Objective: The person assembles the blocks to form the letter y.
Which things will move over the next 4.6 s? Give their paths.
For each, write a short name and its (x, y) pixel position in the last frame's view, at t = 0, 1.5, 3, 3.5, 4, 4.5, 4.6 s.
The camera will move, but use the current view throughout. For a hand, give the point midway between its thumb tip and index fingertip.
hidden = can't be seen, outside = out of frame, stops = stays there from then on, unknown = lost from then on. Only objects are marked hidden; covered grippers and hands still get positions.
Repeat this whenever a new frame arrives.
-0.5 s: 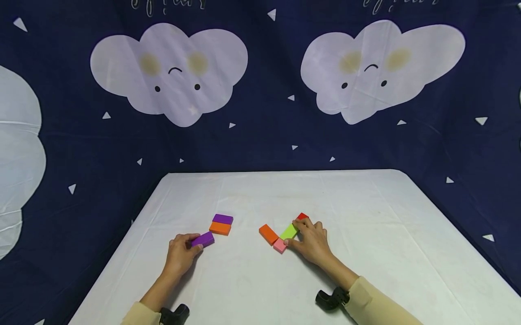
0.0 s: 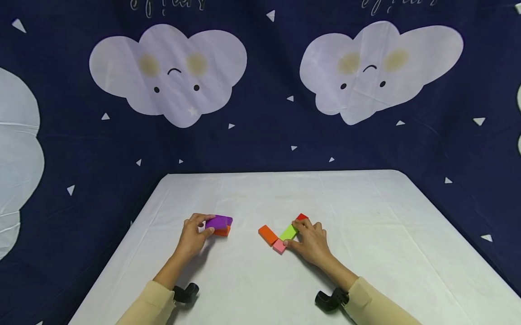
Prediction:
purple rectangular block: (216, 224) (252, 221) stops
left hand: (214, 224) (252, 220) (251, 218) (255, 216) (256, 216) (254, 214) (248, 213)

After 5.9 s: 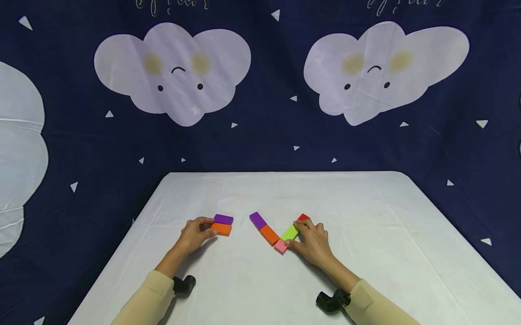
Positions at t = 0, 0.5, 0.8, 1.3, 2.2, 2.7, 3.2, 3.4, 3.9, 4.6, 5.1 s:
orange rectangular block: (221, 229) (221, 231) (222, 231) (224, 232) (252, 249) (263, 258) (266, 260) stops
left hand: (215, 228) (217, 230) (218, 231) (220, 233) (249, 254) (261, 262) (265, 264) (265, 264) (263, 258) (268, 262) (271, 261)

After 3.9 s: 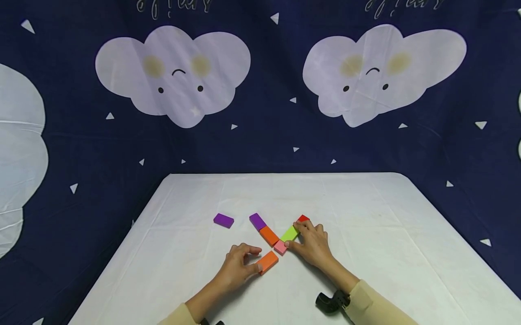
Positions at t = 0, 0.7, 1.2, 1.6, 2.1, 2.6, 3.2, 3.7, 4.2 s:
left hand: (263, 259) (267, 263) (271, 262) (272, 262) (272, 262) (271, 260) (248, 232) (231, 221) (225, 217)

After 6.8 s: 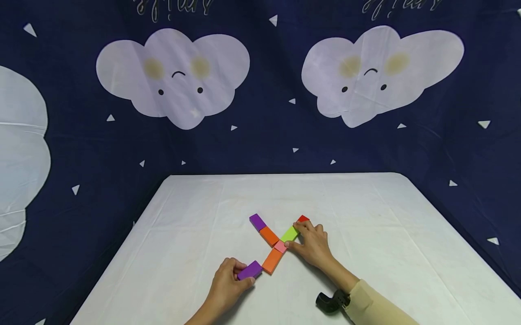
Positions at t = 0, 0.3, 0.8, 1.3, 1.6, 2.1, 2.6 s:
purple rectangular block: (249, 272) (249, 274) (251, 274) (251, 275) (251, 276) (255, 280) hidden

